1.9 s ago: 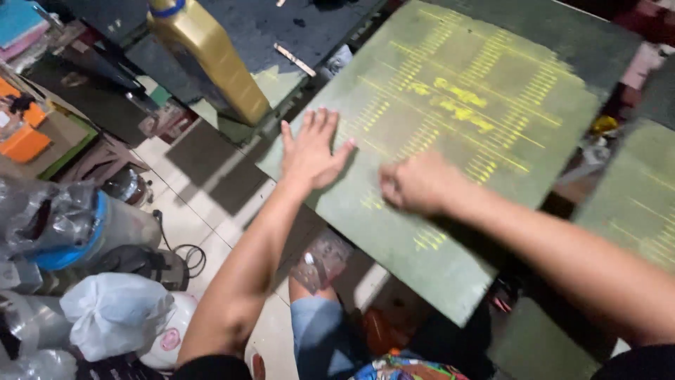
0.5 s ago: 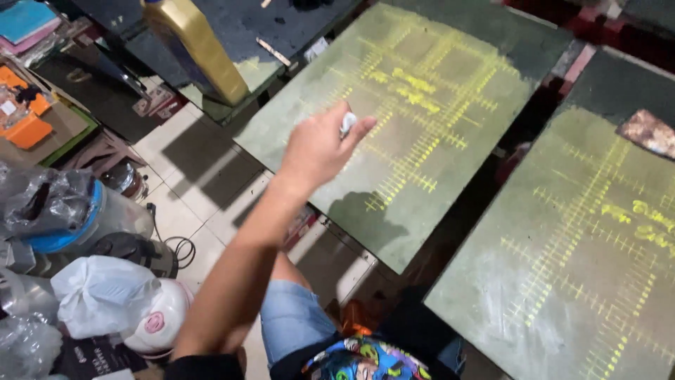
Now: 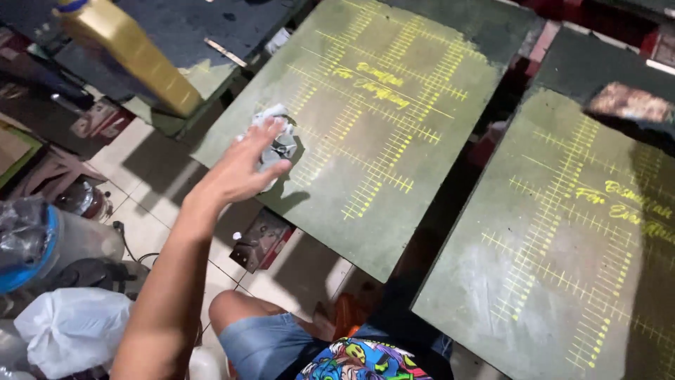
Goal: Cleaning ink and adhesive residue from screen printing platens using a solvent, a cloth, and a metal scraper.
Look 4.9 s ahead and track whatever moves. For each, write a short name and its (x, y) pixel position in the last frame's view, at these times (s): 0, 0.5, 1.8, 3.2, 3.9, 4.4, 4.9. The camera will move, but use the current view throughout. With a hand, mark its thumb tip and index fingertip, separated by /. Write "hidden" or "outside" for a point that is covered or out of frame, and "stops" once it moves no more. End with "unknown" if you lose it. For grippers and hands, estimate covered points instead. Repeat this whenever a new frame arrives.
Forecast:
pale gray cloth: (277, 137) (276, 150) (280, 135) (308, 97) (308, 96) (312, 94) (306, 88)
rusty metal scraper: hidden (489, 51) (349, 9) outside outside outside outside
left hand: (293, 166)/(278, 122) (287, 167)/(284, 134) (290, 149)/(294, 121) (321, 95)/(324, 74) (320, 97)/(324, 75) (312, 89)/(319, 73) (298, 94)/(300, 73)

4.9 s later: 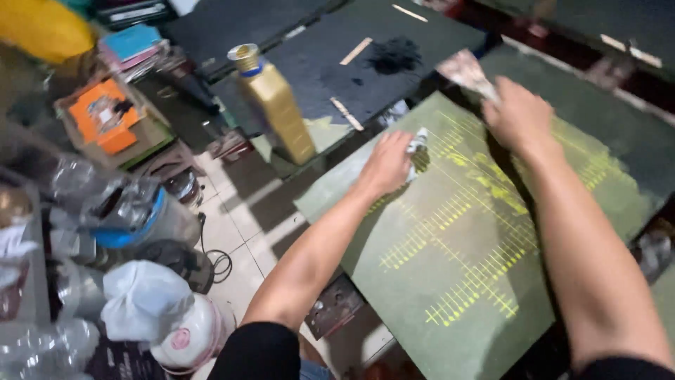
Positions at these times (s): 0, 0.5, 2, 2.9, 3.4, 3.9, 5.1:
pale gray cloth: (416, 150) (367, 195) (460, 164) (418, 191) (505, 256) (490, 329) (447, 147)
rusty metal scraper: (475, 79) (540, 158) (538, 165) (551, 169) stops
left hand: (406, 154)/(413, 135) (376, 201)/(373, 174) (472, 196)/(490, 185) (445, 228)/(443, 185) (497, 299)/(516, 304) (507, 343)/(485, 323) (409, 193)/(416, 164)
right hand: (490, 103)/(496, 87) (559, 190)/(574, 168) (598, 183)/(548, 171) (566, 193)/(532, 195) (572, 185)/(536, 193) (547, 230)/(490, 231) (442, 158)/(459, 139)

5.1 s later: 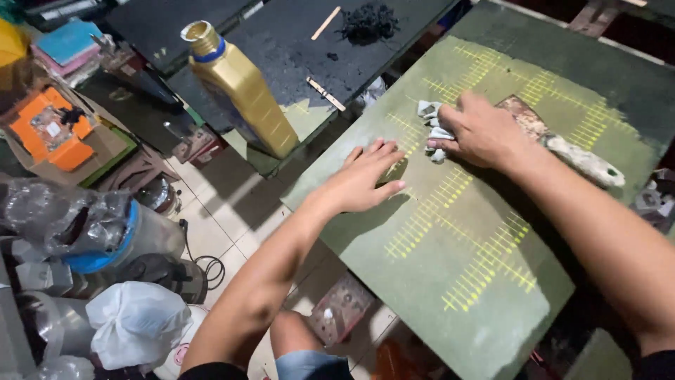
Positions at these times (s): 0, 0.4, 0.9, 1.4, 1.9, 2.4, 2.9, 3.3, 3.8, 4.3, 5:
pale gray cloth: (436, 131) (426, 108) (441, 82) (434, 90) (441, 60) (438, 129) (478, 189) (415, 208) (480, 190) hidden hidden
rusty metal scraper: (551, 142) (551, 142) (551, 142) (551, 142) (551, 142) (551, 142) (551, 142) (551, 142) (546, 143) outside outside
left hand: (403, 186)/(405, 154) (424, 125)/(420, 100) (425, 114)/(425, 89) (429, 113)/(427, 92) (422, 104)/(416, 80) (425, 134)/(410, 100) (321, 214)/(307, 188) (384, 229)/(370, 172) (482, 221)/(484, 193) (589, 176)/(595, 142) (569, 61)/(574, 24)
right hand: (432, 144)/(447, 121) (427, 108)/(432, 97) (440, 74)/(452, 74) (430, 80)/(443, 81) (448, 41)/(460, 42) (429, 129)/(441, 131) (490, 200)/(500, 200) (437, 194)/(431, 172) (578, 183)/(591, 169) outside outside

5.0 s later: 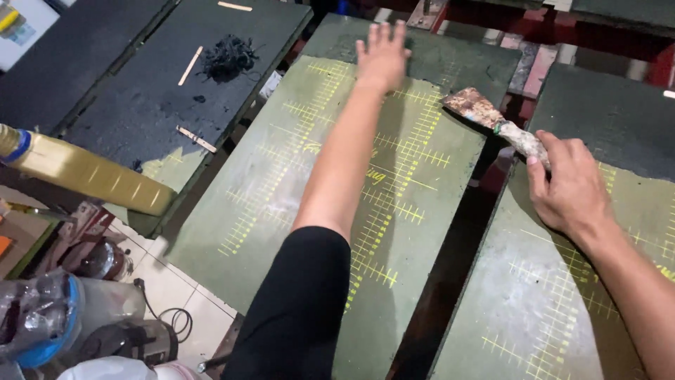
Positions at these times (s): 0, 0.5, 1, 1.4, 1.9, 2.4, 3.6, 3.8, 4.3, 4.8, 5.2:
pale gray cloth: hidden (265, 94) (253, 151) (238, 230) (245, 228) stops
rusty metal scraper: (497, 126) (493, 124) (491, 111) (472, 127) (356, 170) (359, 173) (369, 172) (366, 171) (372, 177) (370, 182) (369, 184)
left hand: (405, 53)/(398, 20) (304, 101)/(290, 80) (225, 202)/(217, 237) (216, 194)/(229, 200) (240, 240)/(241, 209) (247, 243)/(235, 208) (171, 290)/(175, 282) (204, 311)/(211, 305) (297, 203)/(309, 167) (305, 191)/(324, 163) (302, 188)/(323, 157)
right hand: (530, 159)/(540, 133) (524, 161)/(534, 137) (525, 151)/(526, 117) (513, 152)/(505, 127) (389, 202)/(385, 169) (387, 200)/(390, 166) (393, 197)/(399, 161) (391, 198)/(395, 164) (391, 201)/(398, 169) (390, 204)/(395, 175) (389, 204)/(393, 177)

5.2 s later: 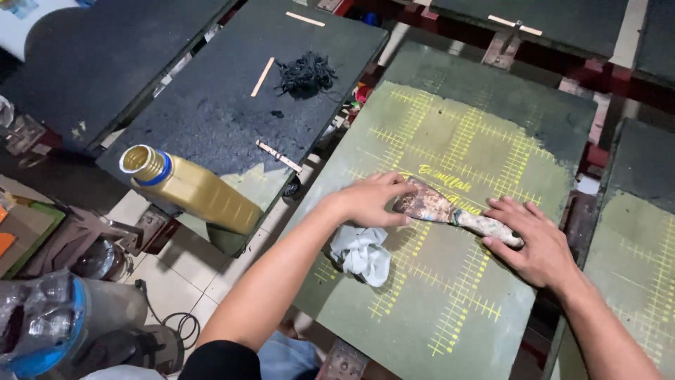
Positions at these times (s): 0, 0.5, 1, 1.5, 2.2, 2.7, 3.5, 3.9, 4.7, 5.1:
pale gray cloth: (361, 252) (361, 252) (361, 252) (361, 252) (397, 242) (388, 248) (390, 243) (395, 224) (392, 170) (392, 170)
gold solvent bottle: (195, 193) (195, 193) (195, 193) (195, 193) (195, 193) (195, 193) (182, 138) (424, 103) (555, 105) (555, 99)
left hand: (409, 221)/(419, 189) (414, 220)/(418, 191) (430, 190)/(434, 147) (410, 231)/(410, 199) (401, 221)/(414, 211) (408, 247)/(420, 210) (410, 237)/(419, 197) (405, 199)/(400, 190) (418, 148)/(420, 137) (418, 144)/(420, 139)
right hand: (485, 240)/(483, 212) (488, 240)/(487, 212) (486, 241)/(493, 201) (490, 245)/(498, 210) (481, 248)/(485, 217) (441, 210)/(451, 195) (200, 171)/(215, 121) (436, 160)/(449, 88) (534, 127)/(544, 83) (533, 124)/(537, 82)

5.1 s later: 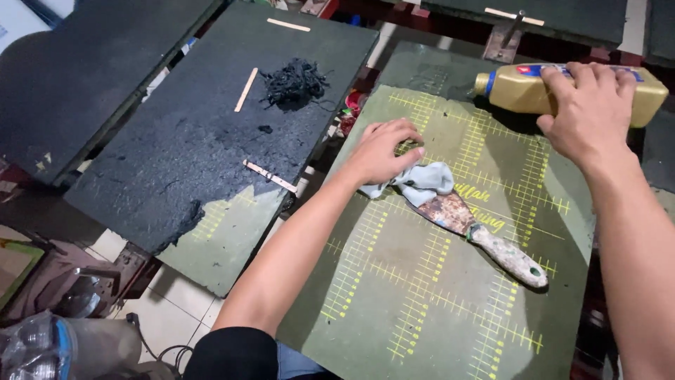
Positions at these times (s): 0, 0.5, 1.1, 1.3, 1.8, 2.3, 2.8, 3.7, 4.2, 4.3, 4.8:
pale gray cloth: (417, 180) (417, 180) (417, 180) (417, 180) (418, 146) (392, 144) (432, 93) (485, 100) (394, 74) (412, 65) (539, 132)
gold solvent bottle: (570, 91) (577, 70) (264, 89) (206, 124) (163, 143) stops
left hand: (423, 151)/(424, 144) (399, 120)/(405, 115) (279, 136)/(262, 84) (237, 165)/(211, 141) (207, 177)/(113, 174) (356, 153)/(346, 119) (385, 156)/(369, 131) (436, 161)/(447, 134) (393, 122)/(381, 94) (394, 122)/(388, 99) (414, 142)/(420, 121)
right hand: (546, 119)/(547, 73) (562, 112)/(599, 57) (282, 115)/(283, 45) (258, 191)/(250, 105) (423, 139)/(421, 131) (378, 158)/(366, 144) (426, 99)/(412, 78) (473, 110)/(471, 85) (375, 91)/(373, 85) (404, 82)/(395, 61) (535, 137)/(525, 135)

